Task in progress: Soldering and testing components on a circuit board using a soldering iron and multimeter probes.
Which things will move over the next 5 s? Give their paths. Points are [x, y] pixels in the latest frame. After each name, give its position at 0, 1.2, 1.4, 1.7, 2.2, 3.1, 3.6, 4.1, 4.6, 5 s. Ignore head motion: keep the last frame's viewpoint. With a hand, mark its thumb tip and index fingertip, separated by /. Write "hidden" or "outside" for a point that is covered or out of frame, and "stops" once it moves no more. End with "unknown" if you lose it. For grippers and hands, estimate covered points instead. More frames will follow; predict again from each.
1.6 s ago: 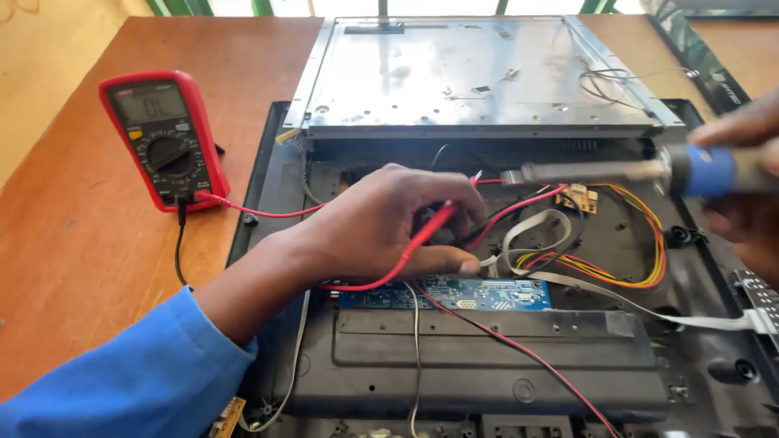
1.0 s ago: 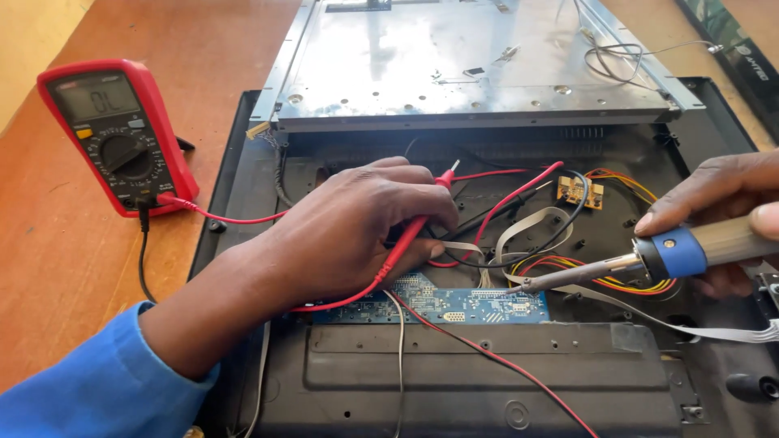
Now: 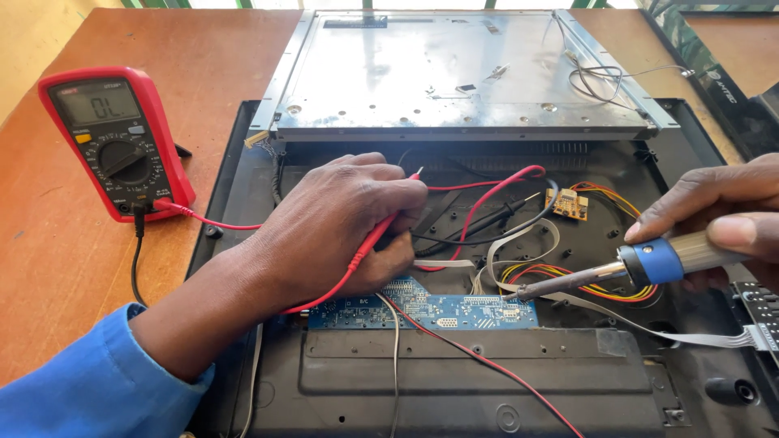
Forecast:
red multimeter probe: [382, 225] [516, 241] [497, 246] [472, 220] [450, 215] [447, 223] [460, 215] [462, 222] [464, 278] [442, 284]
left hand: [397, 241]/[387, 237] [530, 258]/[550, 251] [524, 252]/[512, 256] [496, 251]/[477, 220] [461, 253]/[459, 225] [479, 261]/[472, 243] [494, 262]/[497, 223] [525, 240]/[548, 231] [535, 325]/[510, 306] [490, 321]/[494, 315]
right hand: [708, 230]/[636, 240] [705, 228]/[645, 234] [720, 226]/[652, 232] [697, 236]/[642, 241] [680, 266]/[635, 245] [677, 278]/[619, 249] [676, 280]/[631, 250] [695, 273]/[642, 245] [688, 270]/[641, 245] [691, 266]/[639, 243]

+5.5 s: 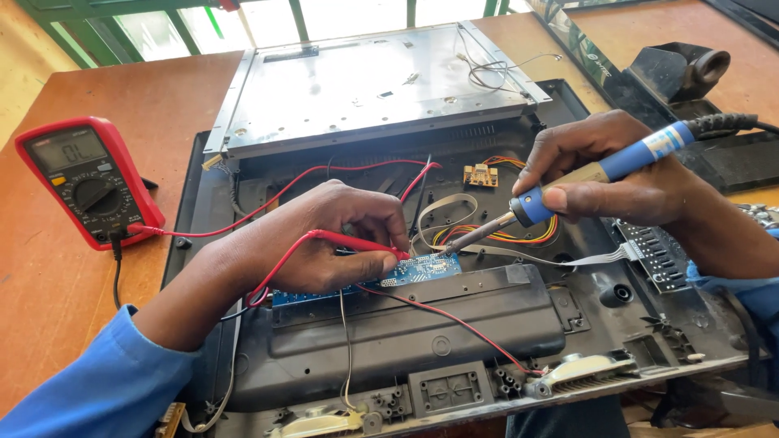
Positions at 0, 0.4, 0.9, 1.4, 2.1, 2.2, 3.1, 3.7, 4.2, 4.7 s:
blue and grey soldering iron: [536, 204] [535, 204] [535, 206] [534, 206] [551, 206] [555, 209] [571, 174] [562, 185] [551, 203] [551, 204]
left hand: [402, 265]/[401, 263] [396, 264]/[398, 262] [393, 262]/[390, 261] [381, 249]/[384, 250] [376, 249]/[380, 245] stops
right hand: [547, 202]/[520, 195] [547, 200]/[522, 194] [546, 200]/[521, 195] [547, 200]/[521, 196] [589, 224]/[563, 200] [596, 227]/[578, 211] [590, 151]/[576, 148] [581, 160]/[576, 161] [563, 184]/[553, 186] [562, 185]/[551, 187]

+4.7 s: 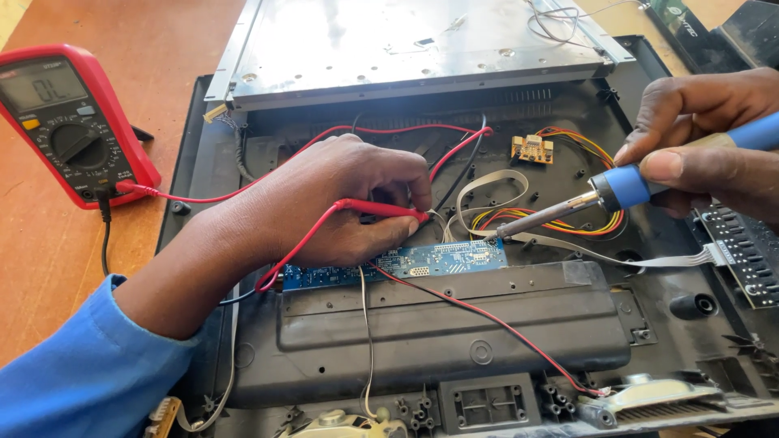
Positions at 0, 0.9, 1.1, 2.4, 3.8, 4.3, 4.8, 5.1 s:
blue and grey soldering iron: [624, 187] [626, 190] [625, 191] [625, 192] [618, 190] [616, 181] [611, 165] [606, 172]
right hand: [647, 164]/[625, 166] [654, 178]/[628, 170] [655, 178]/[631, 174] [649, 180]/[633, 178] [648, 205]/[623, 170] [642, 188]/[616, 154] [674, 140]/[611, 140] [646, 144]/[600, 150]

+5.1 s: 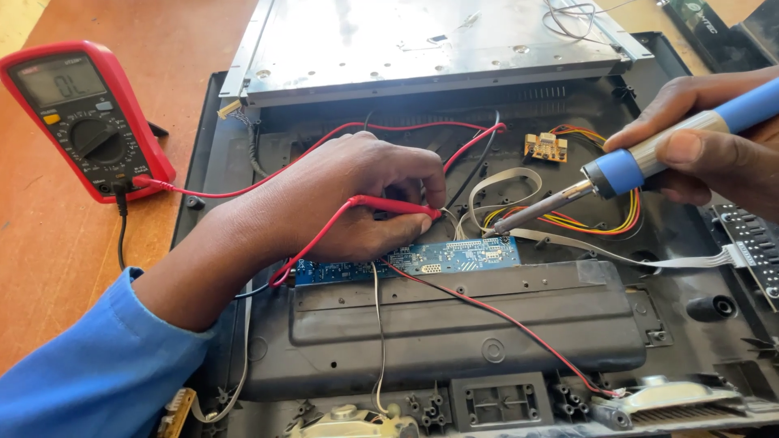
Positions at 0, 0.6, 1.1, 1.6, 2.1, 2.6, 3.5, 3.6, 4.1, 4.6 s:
right hand: [661, 143]/[613, 149] [666, 145]/[616, 147] [665, 146]/[618, 146] [664, 147]/[612, 149] [663, 149]/[615, 147] [666, 151]/[616, 150] [666, 152]/[615, 153] [665, 153]/[614, 154] [667, 157]/[619, 153] [665, 160]/[623, 156]

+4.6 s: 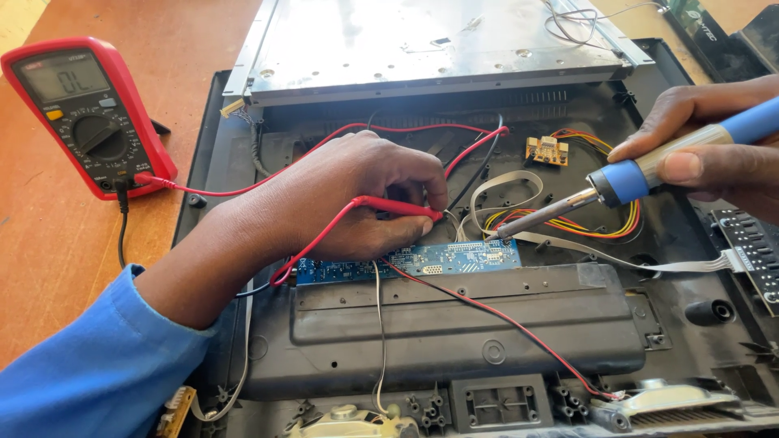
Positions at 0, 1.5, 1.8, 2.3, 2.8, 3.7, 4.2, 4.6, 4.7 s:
right hand: [666, 165]/[624, 161] [646, 174]/[624, 166] [643, 175]/[626, 169] [644, 176]/[623, 169] [646, 174]/[625, 169] [645, 175]/[624, 170] [645, 175]/[623, 171] [642, 174]/[621, 172] [637, 176]/[620, 173]

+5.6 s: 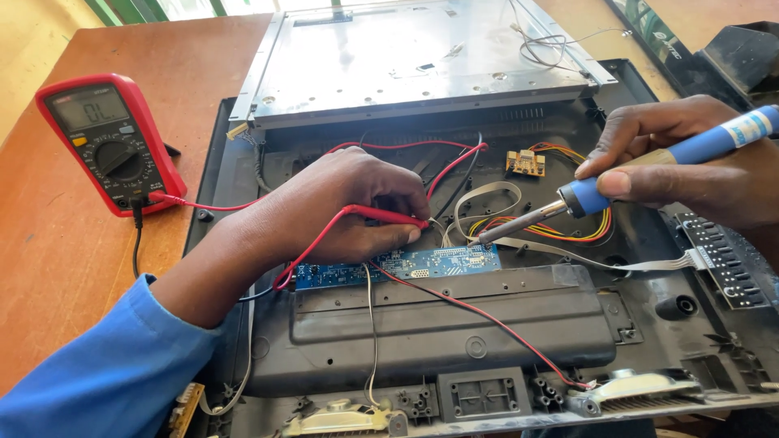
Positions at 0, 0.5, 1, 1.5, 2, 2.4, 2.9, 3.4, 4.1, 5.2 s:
right hand: [599, 185]/[586, 182] [621, 170]/[597, 171] [610, 182]/[587, 180] [616, 182]/[591, 181] [616, 184]/[593, 181] [619, 189]/[597, 188] [615, 188]/[593, 187] [616, 183]/[593, 184] [613, 174]/[588, 183] [612, 192]/[585, 181]

